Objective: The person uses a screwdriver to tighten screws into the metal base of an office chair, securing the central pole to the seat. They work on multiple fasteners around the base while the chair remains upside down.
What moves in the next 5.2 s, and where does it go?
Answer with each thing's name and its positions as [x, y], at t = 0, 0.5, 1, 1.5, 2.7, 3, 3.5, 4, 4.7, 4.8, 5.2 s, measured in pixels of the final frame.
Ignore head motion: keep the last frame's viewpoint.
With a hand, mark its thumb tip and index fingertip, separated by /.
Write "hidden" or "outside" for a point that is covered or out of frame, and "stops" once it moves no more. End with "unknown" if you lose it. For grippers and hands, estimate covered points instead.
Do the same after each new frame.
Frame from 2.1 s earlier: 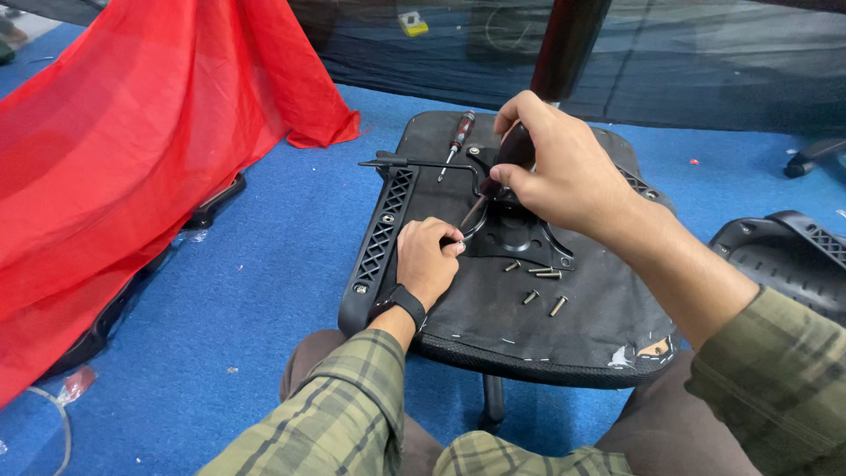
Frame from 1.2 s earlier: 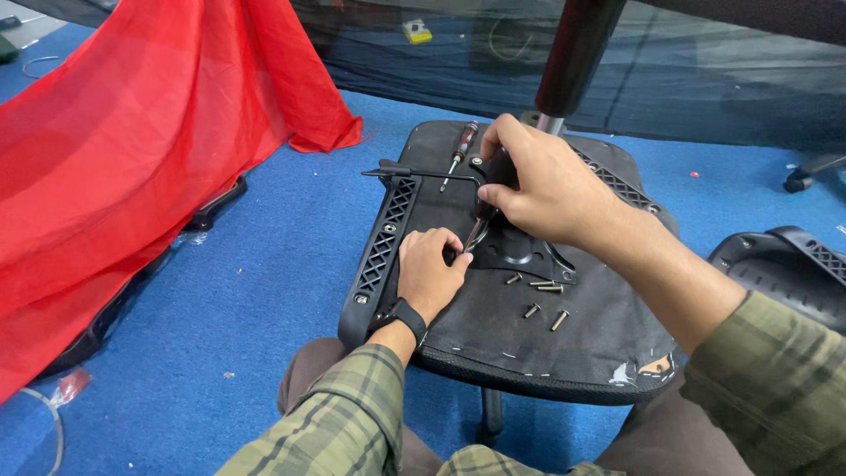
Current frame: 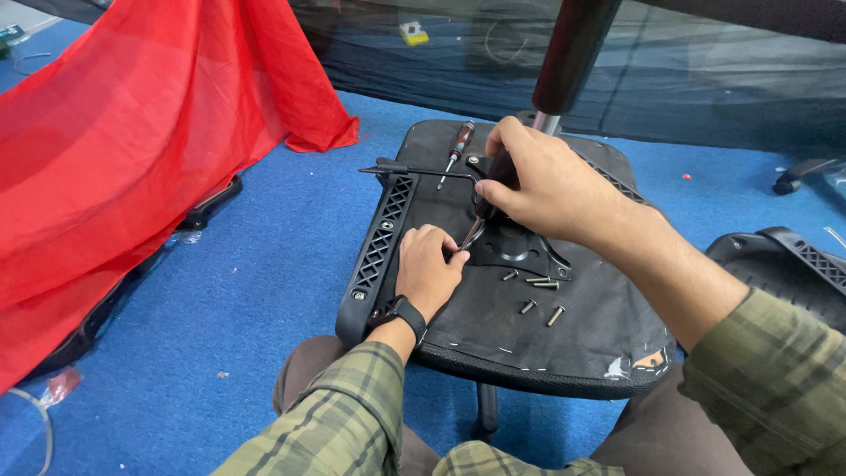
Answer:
right hand: [482, 188]/[497, 154] [475, 192]/[491, 155] [487, 188]/[497, 154] [488, 177]/[496, 145] [472, 180]/[482, 150] [473, 181]/[485, 151] [476, 181]/[488, 152] [496, 190]/[497, 154] [497, 183]/[501, 148] [494, 183]/[497, 148] [495, 197]/[473, 167]

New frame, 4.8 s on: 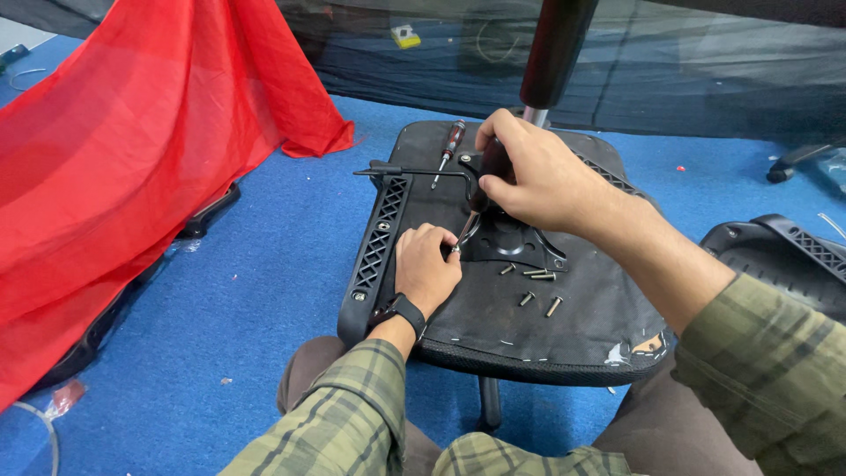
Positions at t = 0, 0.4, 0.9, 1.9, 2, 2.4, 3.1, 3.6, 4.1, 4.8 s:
large dark-handled screwdriver: [484, 192] [472, 194] [467, 196] [467, 198] [466, 198] [478, 192] [483, 193] [476, 194] [465, 199] [474, 199]
right hand: [486, 180]/[487, 145] [487, 193]/[464, 164] [454, 181]/[473, 144] [467, 189]/[457, 158] [457, 191]/[462, 165] [467, 165]/[498, 166] [475, 176]/[499, 165] [479, 193]/[472, 164] [456, 199]/[466, 163] [473, 194]/[478, 167]

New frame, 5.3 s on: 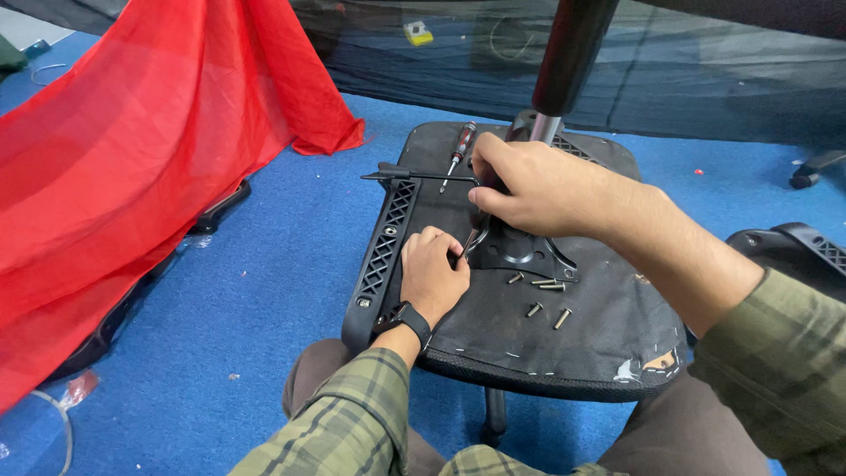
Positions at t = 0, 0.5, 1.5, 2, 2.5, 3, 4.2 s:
left hand: [462, 261]/[457, 257] [463, 261]/[456, 259] [446, 260]/[456, 250] stops
right hand: [481, 199]/[495, 178] [483, 198]/[491, 170] [493, 217]/[476, 191] [470, 220]/[465, 192] [464, 202]/[459, 165] [449, 192]/[487, 162] [449, 189]/[472, 151]

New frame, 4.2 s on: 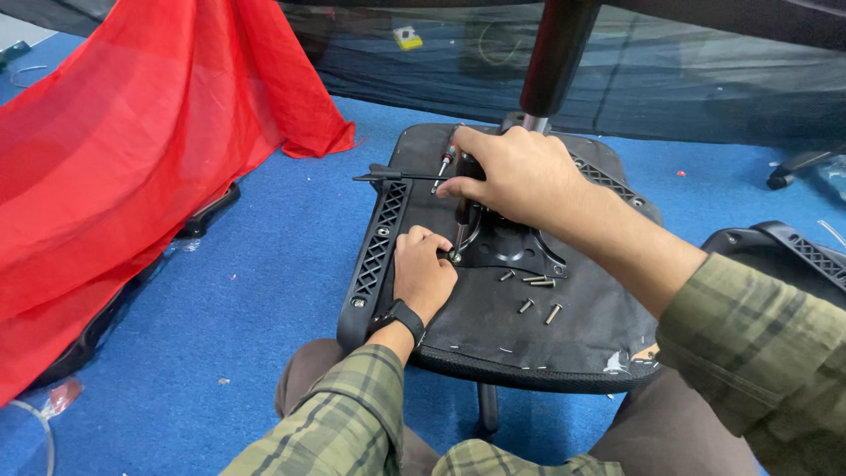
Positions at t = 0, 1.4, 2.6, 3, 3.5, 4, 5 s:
large dark-handled screwdriver: [464, 200] [462, 200] [483, 198] [489, 193] [486, 195] [490, 195] [469, 197]
left hand: [438, 263]/[447, 252] [438, 264]/[447, 251] [452, 269]/[451, 243] [452, 267]/[447, 252] [451, 268]/[446, 252] [446, 259]/[449, 246] [455, 266]/[451, 259]
right hand: [440, 190]/[462, 154] [447, 193]/[461, 168] [489, 197]/[479, 172] [500, 192]/[487, 169] [504, 199]/[484, 179] [510, 196]/[488, 180] [479, 196]/[459, 176]

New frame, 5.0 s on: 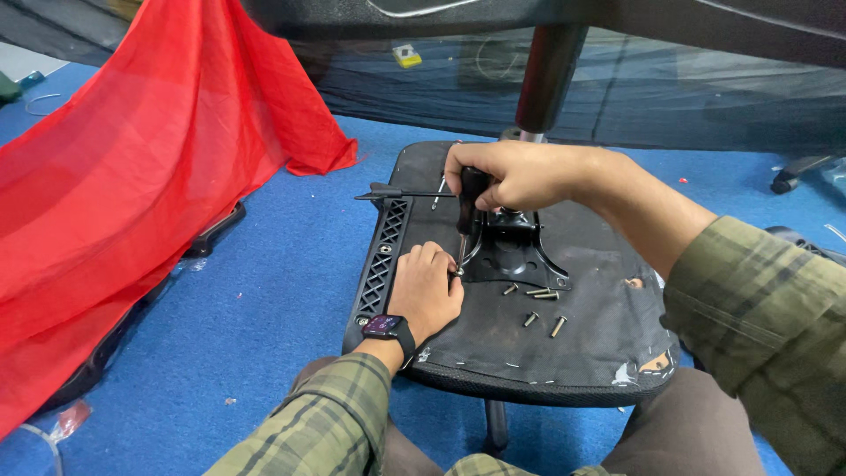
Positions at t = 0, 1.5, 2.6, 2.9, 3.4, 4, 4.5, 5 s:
large dark-handled screwdriver: [468, 212] [477, 216] [469, 215] [490, 216] [514, 201] [497, 221] [491, 221] [485, 218]
right hand: [477, 211]/[457, 192] [486, 217]/[472, 190] [465, 208]/[465, 176] [488, 211]/[497, 184] [516, 187]/[530, 167] [497, 215]/[504, 192] [500, 218]/[494, 192] [492, 216]/[485, 192]

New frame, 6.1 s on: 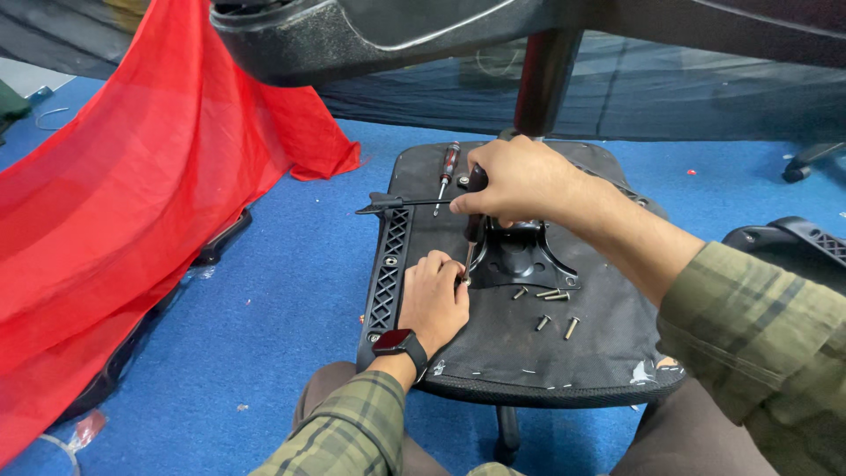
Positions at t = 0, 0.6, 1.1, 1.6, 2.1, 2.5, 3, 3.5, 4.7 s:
large dark-handled screwdriver: [476, 217] [475, 222] [480, 218] [467, 218] [477, 210] [471, 213] [490, 210] [472, 218] [497, 218]
right hand: [459, 208]/[492, 194] [474, 218]/[469, 193] [470, 204]/[495, 175] [462, 217]/[454, 174] [473, 190]/[497, 162] [470, 196]/[462, 180] [476, 183]/[501, 174] [472, 210]/[465, 182] [482, 205]/[503, 179]

